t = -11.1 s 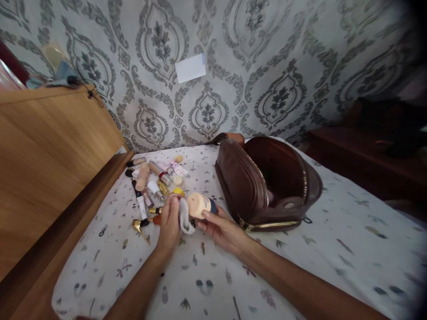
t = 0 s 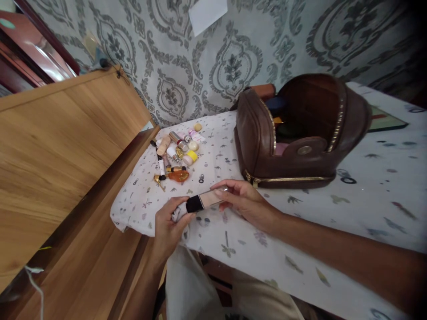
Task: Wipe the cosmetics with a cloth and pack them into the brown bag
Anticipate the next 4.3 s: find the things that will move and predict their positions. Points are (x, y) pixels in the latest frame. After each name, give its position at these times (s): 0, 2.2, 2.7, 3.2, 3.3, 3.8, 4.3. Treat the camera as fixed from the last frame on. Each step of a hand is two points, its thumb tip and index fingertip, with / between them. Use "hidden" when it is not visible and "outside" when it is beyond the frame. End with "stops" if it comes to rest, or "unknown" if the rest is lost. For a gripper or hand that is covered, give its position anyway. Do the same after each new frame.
white cloth: (179, 213) hidden (202, 207) (203, 203) (203, 203) (201, 211) (199, 203)
beige foundation bottle: (211, 198) (210, 203) (210, 207) (213, 198) (213, 198) (213, 207) (212, 200)
black square foundation cap: (194, 204) (203, 190) (202, 185) (206, 179) (206, 179) (221, 191) (225, 189)
right hand: (213, 191)/(211, 190) (206, 209)/(210, 212) (210, 198)/(209, 205) (211, 192)/(210, 196) (211, 193)/(211, 196) (213, 196)/(207, 185) (213, 204)/(218, 191)

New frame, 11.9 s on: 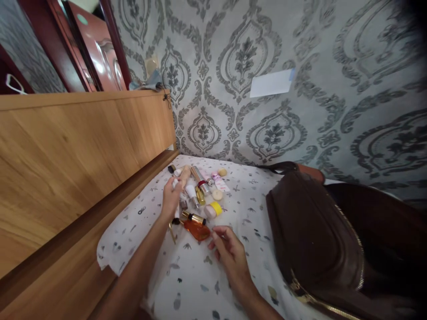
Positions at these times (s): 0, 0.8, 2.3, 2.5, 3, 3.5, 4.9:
white cloth: (175, 184) hidden (196, 236) (196, 236) (213, 245) (196, 246) (189, 242)
black tube with silver cap: (175, 185) (172, 186) (224, 232) (224, 235) (222, 235) (212, 245) (212, 261)
left hand: (182, 181)/(183, 181) (171, 178)/(168, 179) (210, 236)/(211, 232) (206, 229)/(206, 229) (225, 234)/(223, 241) (200, 230)/(203, 232) (195, 228)/(194, 233)
right hand: (212, 231)/(211, 234) (212, 229)/(210, 238) (225, 230)/(217, 224) (219, 233)/(213, 230) (203, 246)/(204, 244) (206, 254)/(206, 227) (229, 273)/(226, 263)

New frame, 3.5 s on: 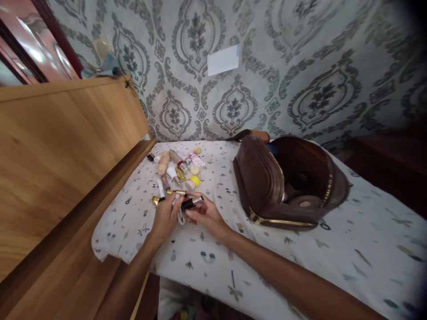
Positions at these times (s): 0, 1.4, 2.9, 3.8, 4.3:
white cloth: (180, 211) (174, 209) hidden (291, 153) (291, 156)
black tube with silver cap: (190, 204) (192, 214) hidden hidden hidden
right hand: (187, 211)/(186, 194) (204, 218)/(203, 214) (357, 205)/(366, 192) (377, 218)/(376, 200) (376, 218)/(371, 202)

